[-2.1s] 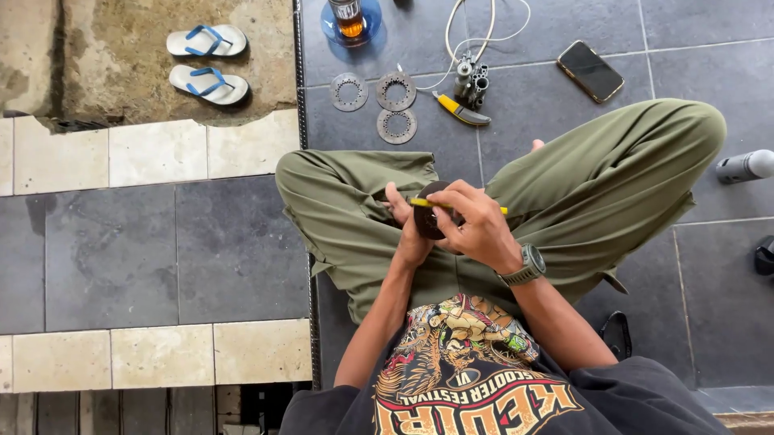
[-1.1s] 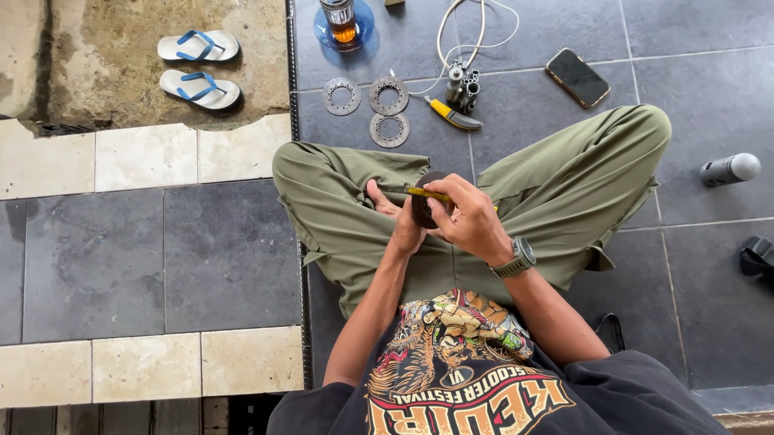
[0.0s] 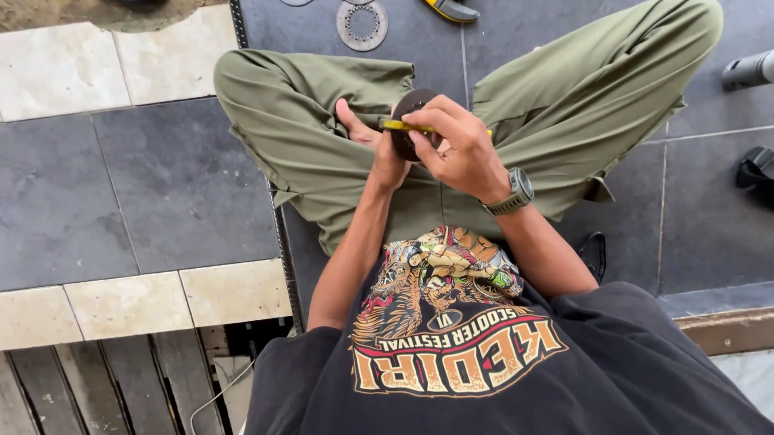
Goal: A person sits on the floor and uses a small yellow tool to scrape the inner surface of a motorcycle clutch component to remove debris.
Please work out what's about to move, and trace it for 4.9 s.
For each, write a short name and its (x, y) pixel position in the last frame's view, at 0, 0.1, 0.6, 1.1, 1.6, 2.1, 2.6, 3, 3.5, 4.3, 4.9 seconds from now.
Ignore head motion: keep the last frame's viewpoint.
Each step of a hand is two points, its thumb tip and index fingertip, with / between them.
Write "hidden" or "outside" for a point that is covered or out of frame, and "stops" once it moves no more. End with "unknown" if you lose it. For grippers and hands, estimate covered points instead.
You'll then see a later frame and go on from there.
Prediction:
round metal clutch hub: (416, 123) (414, 127) (409, 127) (409, 128) (407, 129) (408, 132) (408, 132) (409, 135) (406, 134) (404, 139) (396, 137)
small yellow brush: (435, 128) (441, 118) (442, 105) (432, 117) (430, 118) (434, 113) (433, 116) (434, 116) (424, 121) (431, 116) (426, 119)
left hand: (393, 129)/(419, 124) (392, 128)/(418, 122) (388, 123)/(415, 116) (388, 126)/(412, 116) (386, 128)/(411, 118) (388, 129)/(410, 120) (387, 130)/(410, 123) (387, 134)/(407, 129) (389, 134)/(408, 124) (385, 137)/(404, 128) (377, 134)/(398, 119)
right hand: (412, 126)/(401, 120) (419, 116)/(410, 107) (424, 104)/(415, 95) (412, 115)/(404, 107) (409, 118)/(401, 109) (415, 111)/(405, 101) (414, 115)/(404, 105) (414, 114)/(404, 105) (407, 127)/(400, 112) (415, 119)/(408, 104) (413, 124)/(405, 110)

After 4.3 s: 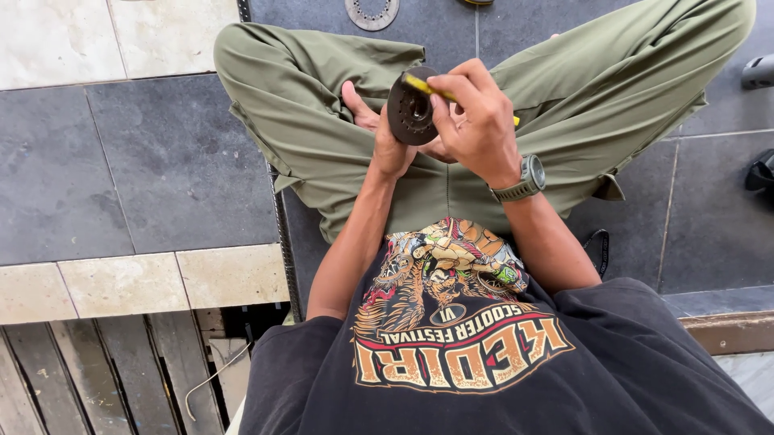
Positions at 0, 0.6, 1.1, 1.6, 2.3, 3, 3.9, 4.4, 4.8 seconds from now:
round metal clutch hub: (416, 106) (407, 106) (406, 108) (398, 106) (397, 100) (404, 101) stops
small yellow brush: (458, 99) (451, 102) (464, 87) (457, 96) (467, 76) (459, 77) (465, 73) stops
left hand: (394, 103)/(417, 93) (385, 101)/(412, 84) (378, 105)/(402, 94) (372, 107)/(390, 100) (374, 108)/(384, 77) (387, 118)/(387, 79) (387, 120)/(380, 77) stops
right hand: (438, 100)/(432, 83) (435, 104)/(427, 89) (448, 86)/(443, 72) (444, 98)/(435, 82) (446, 86)/(442, 75) (443, 91)/(438, 81) (449, 86)/(443, 80) stops

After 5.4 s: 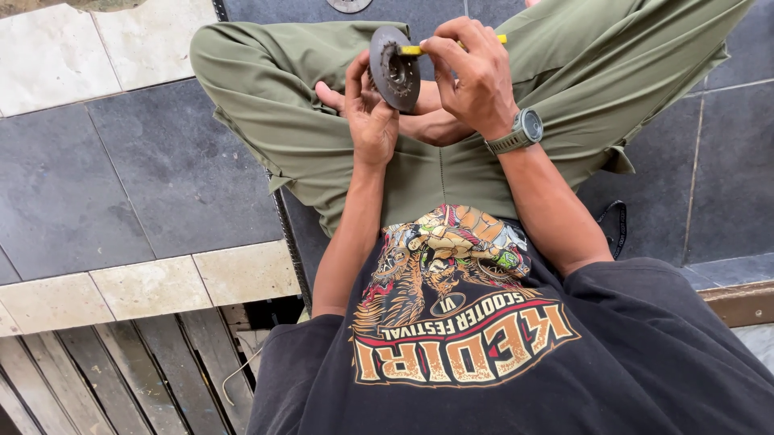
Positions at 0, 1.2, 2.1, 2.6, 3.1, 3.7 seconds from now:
small yellow brush: (452, 45) (449, 47) (448, 54) (448, 57) (439, 61) (448, 57)
left hand: (394, 100)/(367, 54) (388, 97)/(364, 54) (377, 102)/(354, 57) (380, 100)/(359, 55) stops
right hand: (433, 52)/(423, 47) (429, 54)/(418, 46) (428, 62)/(416, 53) (426, 64)/(414, 55) (418, 72)/(404, 60) (424, 66)/(411, 57)

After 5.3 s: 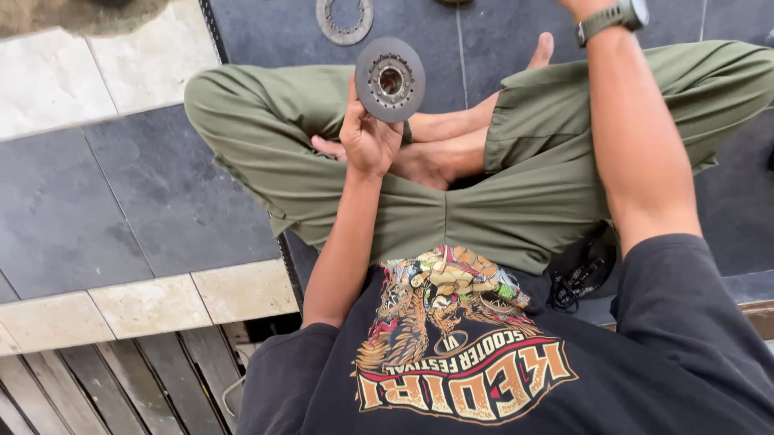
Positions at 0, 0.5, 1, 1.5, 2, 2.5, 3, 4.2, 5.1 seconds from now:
round metal clutch hub: (391, 80) (407, 70) (411, 65) (415, 59) (415, 61) (412, 67) (404, 78) (411, 84) (411, 88)
small yellow brush: hidden hidden (475, 32) (468, 32) (482, 29) (460, 46) (444, 55) (465, 42) (455, 59)
left hand: (370, 106)/(367, 65) (381, 89)/(387, 50) (387, 79)/(394, 41) (390, 70)/(399, 36) (389, 71)/(408, 44) (386, 66)/(407, 41) (373, 65)/(404, 50) (380, 78)/(404, 67) (388, 81)/(407, 67)

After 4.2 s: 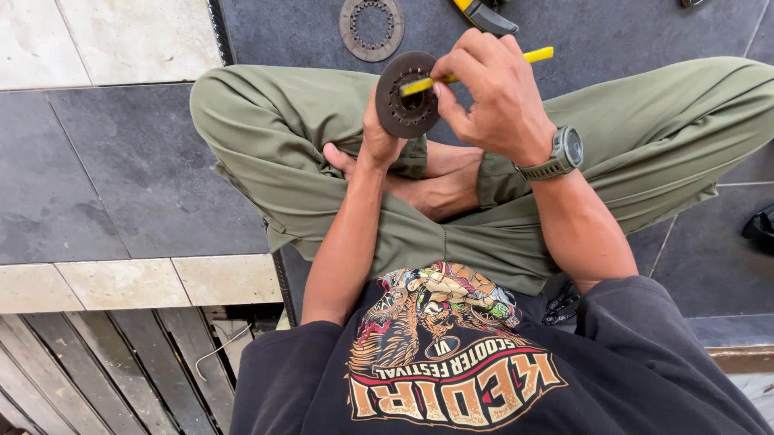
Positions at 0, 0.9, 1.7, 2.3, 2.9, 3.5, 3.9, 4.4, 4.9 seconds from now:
small yellow brush: (475, 71) (463, 86) (466, 85) (479, 68) (500, 63) (479, 79) (484, 77) (481, 87) (456, 114)
left hand: (381, 85)/(406, 77) (388, 90)/(409, 78) (389, 92)/(407, 79) (386, 91)/(406, 76) (385, 88)/(407, 71) (391, 84)/(416, 66) (387, 80)/(413, 61) (386, 86)/(412, 60) (380, 79)/(407, 58)
right hand: (437, 89)/(435, 79) (429, 97)/(428, 91) (430, 95)/(431, 90) (438, 80)/(441, 79) (468, 67)/(466, 59) (453, 88)/(453, 79) (454, 87)/(454, 79) (451, 98)/(450, 91) (437, 108)/(445, 105)

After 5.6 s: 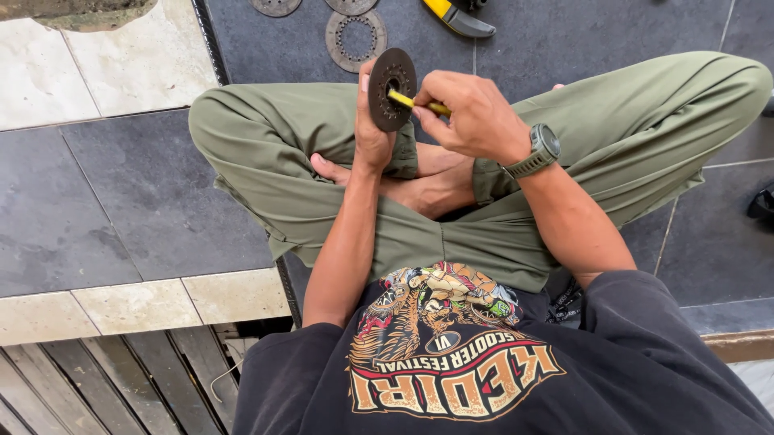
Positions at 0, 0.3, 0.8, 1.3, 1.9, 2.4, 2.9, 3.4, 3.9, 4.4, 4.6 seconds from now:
round metal clutch hub: (392, 89) (398, 87) (403, 93) (401, 97) (397, 97) (400, 102) stops
small yellow brush: (440, 110) (465, 86) (473, 62) (470, 60) (468, 61) (471, 61) (469, 63) (473, 60) (455, 78) (459, 77) (469, 76)
left hand: (364, 82)/(391, 62) (375, 88)/(399, 68) (382, 96)/(401, 93) (375, 91)/(397, 70) (375, 91)/(398, 73) (375, 89)/(399, 74) (376, 89)/(401, 76) (376, 89)/(401, 78) (376, 89)/(402, 81) stops
right hand: (422, 111)/(428, 105) (429, 91)/(433, 89) (434, 75)/(434, 78) (432, 74)/(431, 80) (430, 72)/(428, 72) (430, 74)/(431, 76) (429, 79)/(428, 80) (431, 76)/(430, 77) (420, 91)/(417, 92) (421, 90)/(420, 87) (439, 79)/(438, 70)

